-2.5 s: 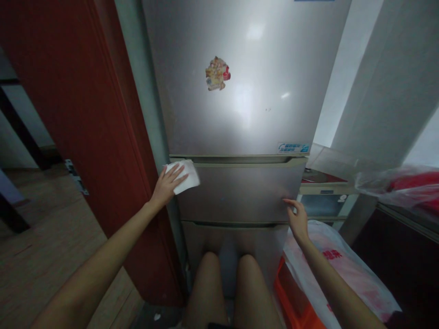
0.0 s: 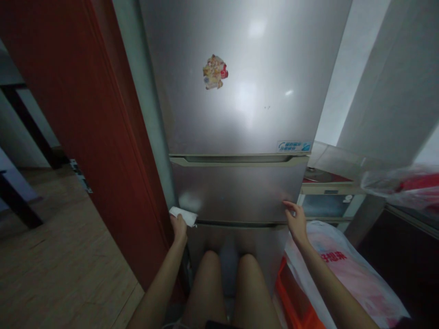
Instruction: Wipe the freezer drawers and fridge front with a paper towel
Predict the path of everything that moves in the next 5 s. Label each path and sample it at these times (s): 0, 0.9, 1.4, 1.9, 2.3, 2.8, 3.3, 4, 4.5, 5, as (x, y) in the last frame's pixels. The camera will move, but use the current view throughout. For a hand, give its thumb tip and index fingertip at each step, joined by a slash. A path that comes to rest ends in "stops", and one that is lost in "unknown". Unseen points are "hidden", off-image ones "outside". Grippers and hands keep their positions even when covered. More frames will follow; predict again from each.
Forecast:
white paper towel: (183, 217) (179, 197) (177, 185) (179, 196) (188, 173) (189, 173) (190, 173) hidden hidden (266, 261)
right hand: (288, 210)/(284, 203) (288, 210)/(285, 203) (287, 211)/(284, 204) (287, 210)/(284, 204) (285, 210)/(282, 204) (285, 210)/(282, 204) (285, 211)/(282, 205) (280, 218)/(276, 211) (241, 270)/(232, 270) (269, 275)/(264, 269)

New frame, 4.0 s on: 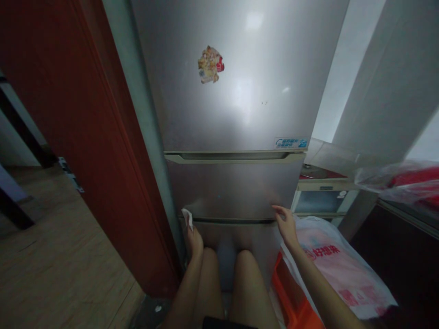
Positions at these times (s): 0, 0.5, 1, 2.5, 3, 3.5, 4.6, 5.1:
white paper towel: hidden hidden (263, 258) (315, 261) stops
right hand: (277, 215)/(273, 208) (238, 267)/(230, 267) (266, 272)/(261, 265) (311, 268)/(305, 264) (289, 258)/(287, 254) (241, 275)/(240, 258) (244, 295)/(238, 284) unknown

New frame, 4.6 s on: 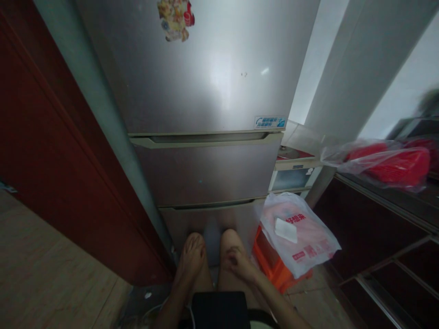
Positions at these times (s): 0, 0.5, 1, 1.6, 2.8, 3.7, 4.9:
black smartphone: (219, 311) (220, 312) (220, 313) (220, 312) hidden (220, 295) (224, 322)
left hand: (202, 249)/(204, 242) (201, 249)/(202, 240) (201, 249)/(203, 239) (202, 249)/(203, 240) (205, 255)/(209, 252) stops

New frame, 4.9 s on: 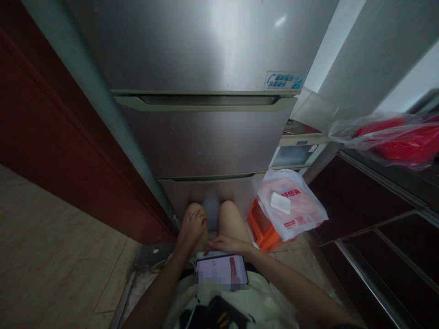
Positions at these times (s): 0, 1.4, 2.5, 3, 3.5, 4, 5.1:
white paper towel: (280, 203) (280, 203) (280, 203) (280, 203) (280, 203) (279, 200) (253, 192)
left hand: (204, 221)/(208, 220) (204, 222)/(208, 220) (204, 221)/(208, 220) (203, 220)/(208, 219) (203, 219)/(207, 217) (204, 219)/(207, 218) (209, 215)/(216, 213)
right hand: (208, 244)/(204, 257) (217, 257)/(218, 258) (217, 257)/(216, 259) (225, 235)/(223, 236) (283, 207)/(286, 208) (279, 209)/(277, 204) (261, 195)/(257, 191)

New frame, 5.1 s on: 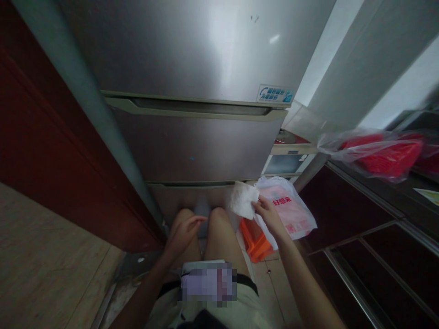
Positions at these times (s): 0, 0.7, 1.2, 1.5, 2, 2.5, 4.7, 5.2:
white paper towel: (244, 200) (203, 212) (170, 221) (171, 222) (163, 220) (140, 237) (176, 253) (200, 227)
silver middle freezer door: (202, 144) (202, 144) (202, 144) (209, 146) (207, 144) (191, 160) hidden hidden
left hand: (199, 223)/(206, 221) (182, 220)/(191, 206) (162, 220)/(166, 214) (160, 224)/(161, 218) (152, 220)/(154, 215) (132, 230)/(134, 229) (171, 242)/(173, 243) (193, 215)/(195, 218)
right hand: (252, 204)/(248, 199) (187, 219)/(185, 217) (167, 126)/(162, 115) (148, 120)/(149, 112) (145, 118)/(144, 109) (121, 148)/(124, 126) unknown

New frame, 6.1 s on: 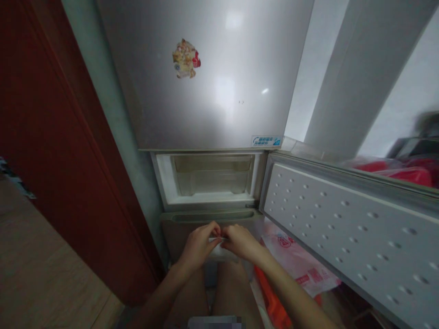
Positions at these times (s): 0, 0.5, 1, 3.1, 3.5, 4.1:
white paper towel: (219, 250) (225, 247) (222, 264) hidden (316, 260) (314, 245)
clear plastic freezer drawer: (212, 176) (212, 176) (212, 176) (211, 192) (212, 198) (211, 206)
left hand: (220, 239)/(221, 238) (210, 183)/(210, 180) (210, 165)/(211, 161) (206, 205)/(211, 204) (206, 222)/(209, 221) (209, 238)/(216, 236)
right hand: (224, 245)/(219, 240) (230, 244)/(226, 238) (235, 262)/(231, 249) unknown

